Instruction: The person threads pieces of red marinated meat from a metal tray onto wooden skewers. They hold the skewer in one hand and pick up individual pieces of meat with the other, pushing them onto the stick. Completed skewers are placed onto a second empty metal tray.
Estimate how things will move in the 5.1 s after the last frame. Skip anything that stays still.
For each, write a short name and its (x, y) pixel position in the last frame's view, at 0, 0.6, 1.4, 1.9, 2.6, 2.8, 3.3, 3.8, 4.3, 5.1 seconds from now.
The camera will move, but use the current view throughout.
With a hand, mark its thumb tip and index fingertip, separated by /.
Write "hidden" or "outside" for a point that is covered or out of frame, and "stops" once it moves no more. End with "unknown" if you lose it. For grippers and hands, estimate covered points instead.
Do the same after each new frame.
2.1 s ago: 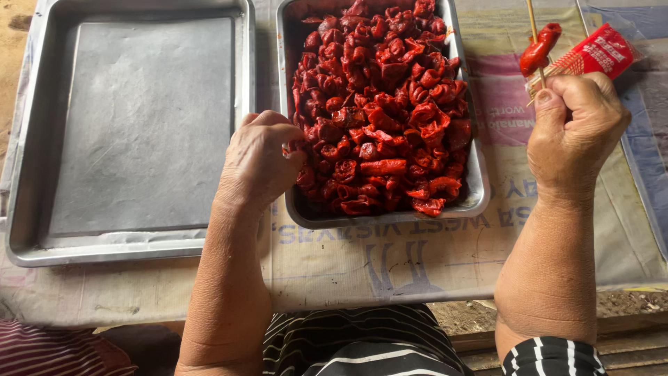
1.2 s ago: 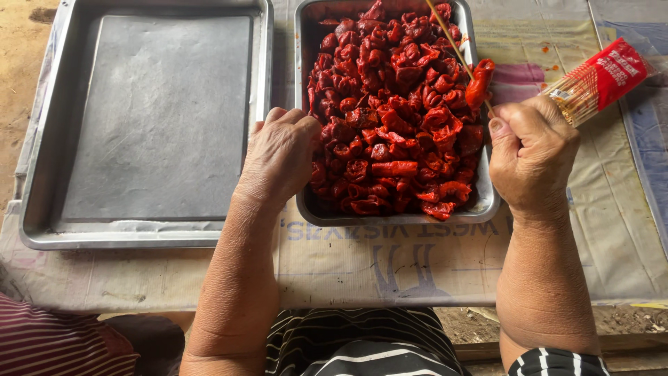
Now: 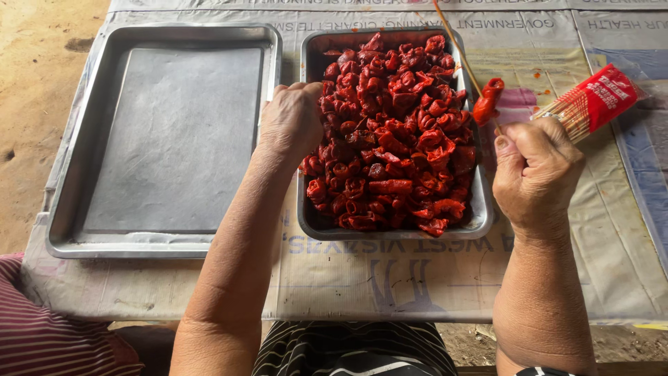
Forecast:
wooden skewer with red meat: (480, 92) (460, 97) (455, 103) (447, 108) (448, 113) (447, 114) (438, 116) (441, 112) (442, 107) (459, 98)
left hand: (307, 108)/(316, 104) (298, 122)/(307, 115) (290, 130)/(299, 127) (341, 165)/(353, 157) (339, 171)/(353, 169) (347, 188)/(356, 186) (370, 204)/(368, 213) (382, 188)/(393, 183) (428, 228)/(426, 224) (450, 215)/(445, 214)
right hand: (506, 138)/(506, 139) (486, 136)/(486, 141) (484, 139)/(481, 141) (477, 143)/(474, 146) (475, 146)/(475, 148) (477, 148)/(474, 148) (471, 145)/(467, 147) (471, 141)/(471, 146) (469, 136)/(471, 139) (486, 131)/(484, 130)

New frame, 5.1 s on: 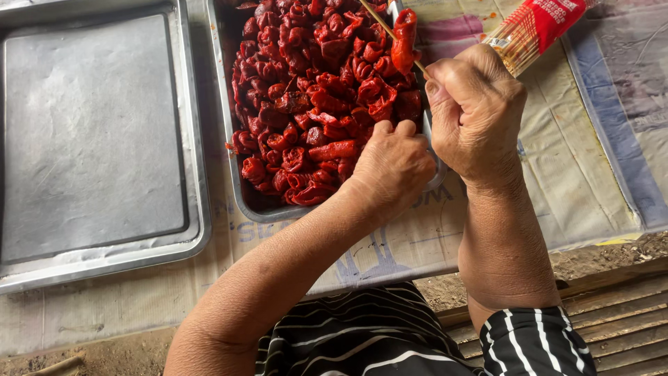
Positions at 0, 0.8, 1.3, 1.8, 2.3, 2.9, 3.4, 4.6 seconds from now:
wooden skewer with red meat: (400, 42) (342, 110) (336, 135) (341, 130) (327, 136) (311, 153) (314, 133) (373, 37)
red marinated meat piece: hidden (242, 92) (210, 88) (229, 92) (221, 96) (230, 83) (223, 84) (370, 40)
left hand: (415, 177)/(410, 176) (232, 105)/(230, 68) (194, 89)/(203, 63) (213, 91)/(222, 70) (204, 89)/(209, 78) (220, 92)/(216, 87) (194, 87)/(204, 77) (253, 110)/(261, 86)
right hand: (436, 78)/(433, 78) (391, 134)/(385, 129) (387, 147)/(379, 143) (388, 140)/(384, 137) (376, 154)/(366, 150) (350, 185)/(342, 177) (350, 157)/(344, 151) (423, 90)/(421, 90)

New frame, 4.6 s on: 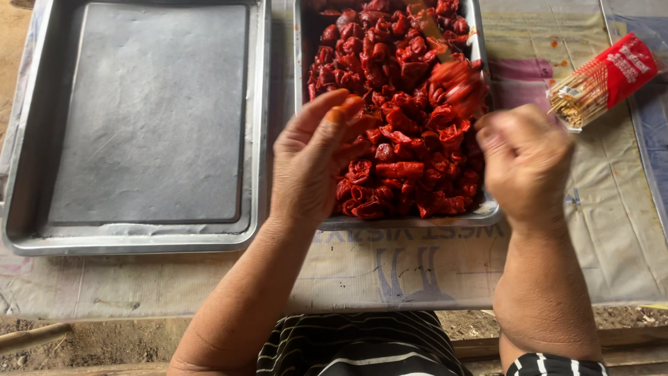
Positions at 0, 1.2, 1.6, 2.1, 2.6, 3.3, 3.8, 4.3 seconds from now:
wooden skewer with red meat: (451, 73) (430, 103) (388, 142) (391, 137) (387, 135) (386, 135) (383, 146) (384, 149)
red marinated meat piece: (449, 75) (430, 103) (386, 144) (391, 141) (384, 138) (385, 139) (382, 148) (383, 152)
red marinated meat piece: (400, 169) (349, 107) (294, 91) (301, 96) (320, 105) (310, 93) (303, 94) (310, 118)
left hand: (336, 117)/(342, 96) (342, 121)/(341, 94) (278, 96)/(291, 78) (285, 95)/(301, 82) (295, 98)/(320, 82) (268, 87)/(296, 80) (269, 88)/(292, 70) (292, 90)/(298, 62)
right hand: (487, 128)/(487, 128) (472, 142)/(472, 142) (434, 168)/(434, 163) (438, 163)/(437, 157) (427, 165)/(429, 160) (425, 165)/(426, 159) (426, 171)/(423, 165) (429, 171)/(427, 167)

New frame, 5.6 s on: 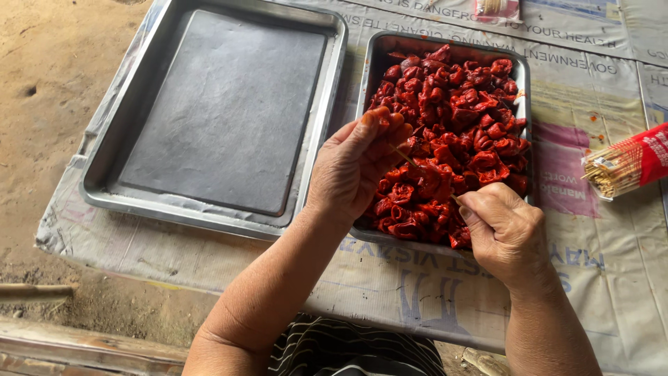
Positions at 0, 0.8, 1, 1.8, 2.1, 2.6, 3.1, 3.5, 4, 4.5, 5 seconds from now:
wooden skewer with red meat: (428, 174) (449, 148) (495, 125) (554, 127) (555, 132) (528, 137) (521, 137) (514, 130) (429, 160) (417, 173) (418, 173)
red marinated meat piece: (428, 179) (456, 159) (498, 138) (556, 131) (554, 130) hidden hidden hidden hidden hidden hidden
red marinated meat piece: (386, 125) (442, 139) (489, 117) (547, 112) hidden hidden hidden hidden hidden hidden hidden
red marinated meat piece: hidden hidden (468, 242) (468, 242) (468, 242) (464, 232) (459, 221) (455, 212) (350, 120) (347, 112) (352, 121)
left hand: (366, 120)/(383, 116) (317, 112)/(324, 96) (293, 99)/(304, 95) (379, 138)/(380, 110) (419, 175)/(446, 154) (466, 246)/(471, 246) (463, 253)/(462, 252) (462, 217)/(471, 208) (341, 113)/(345, 102) (347, 110)/(347, 99) (361, 122)/(356, 108)
right hand: (460, 204)/(461, 198) (485, 192)/(487, 187) (520, 181)/(522, 177) (569, 178)/(566, 175) (569, 178)/(566, 174) (546, 171)/(542, 174) (538, 172)/(536, 175) (538, 178)/(535, 178) (470, 198)/(473, 193) (455, 204)/(456, 197) (455, 204)/(455, 196)

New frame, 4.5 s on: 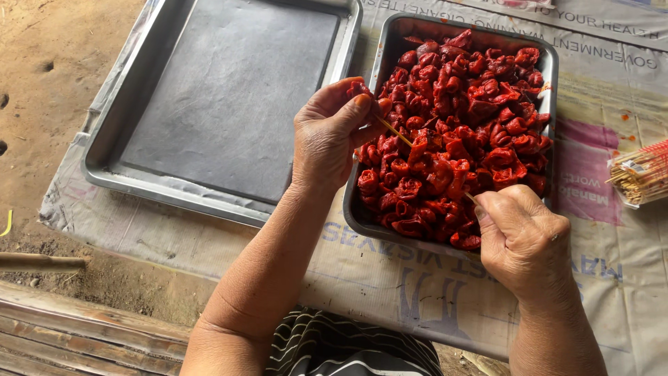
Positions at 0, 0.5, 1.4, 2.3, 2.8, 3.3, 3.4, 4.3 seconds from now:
wooden skewer with red meat: (436, 167) (438, 167) (440, 164) (551, 97) (581, 100) (572, 97) (577, 94) (589, 95)
red marinated meat piece: (362, 98) (367, 108) (391, 122) (546, 68) (567, 77) hidden hidden hidden
left hand: (362, 96)/(363, 83) (377, 109)/(372, 93) (369, 107)/(380, 105) (411, 124)/(407, 101) (505, 217)/(526, 209) (521, 249)/(508, 236) (521, 250)/(515, 229) (526, 237)/(539, 230)
right hand: (478, 203)/(479, 196) (478, 203)/(478, 195) (481, 196)/(483, 192) (566, 164)/(559, 173) (595, 156)/(593, 160) (590, 161)/(595, 161) (595, 160)/(598, 161) (608, 155)/(612, 150)

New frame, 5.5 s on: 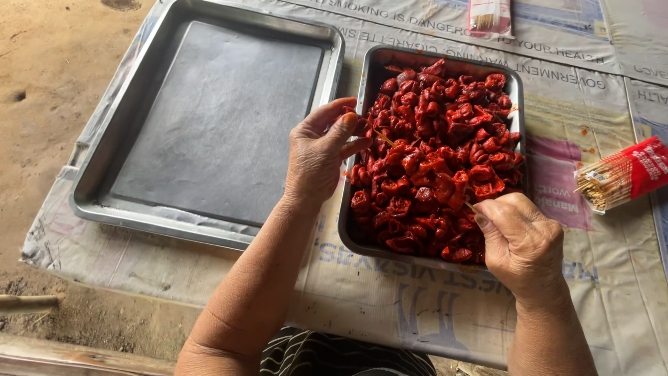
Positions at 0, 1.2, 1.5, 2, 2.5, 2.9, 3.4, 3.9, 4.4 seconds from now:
wooden skewer with red meat: (426, 170) (421, 173) (424, 171) (421, 174) (416, 176) (427, 157) (285, 200) (255, 217) (246, 231)
red marinated meat piece: hidden hidden hidden hidden hidden hidden (310, 204) (276, 220) (264, 234)
red marinated meat piece: hidden hidden hidden hidden hidden hidden (283, 199) (257, 218) (243, 231)
red marinated meat piece: hidden hidden hidden hidden hidden hidden (258, 196) (238, 215) (223, 228)
red marinated meat piece: (358, 123) (376, 131) (373, 141) (375, 137) (381, 141) (389, 122) (236, 189) (217, 210) (204, 222)
left hand: (351, 118)/(355, 103) (383, 141)/(380, 122) (364, 131)/(371, 123) (367, 130)/(369, 118) (379, 137)/(377, 127) (386, 124)/(369, 102) (464, 224)/(456, 198) (474, 222)/(453, 188) (453, 210)/(440, 180)
right hand: (476, 210)/(478, 206) (471, 209)/(472, 203) (476, 201)/(479, 196) (471, 207)/(473, 202) (464, 211)/(465, 207) (480, 200)/(476, 197) (384, 213)/(364, 207) (330, 221)/(324, 223) (344, 257)/(330, 233)

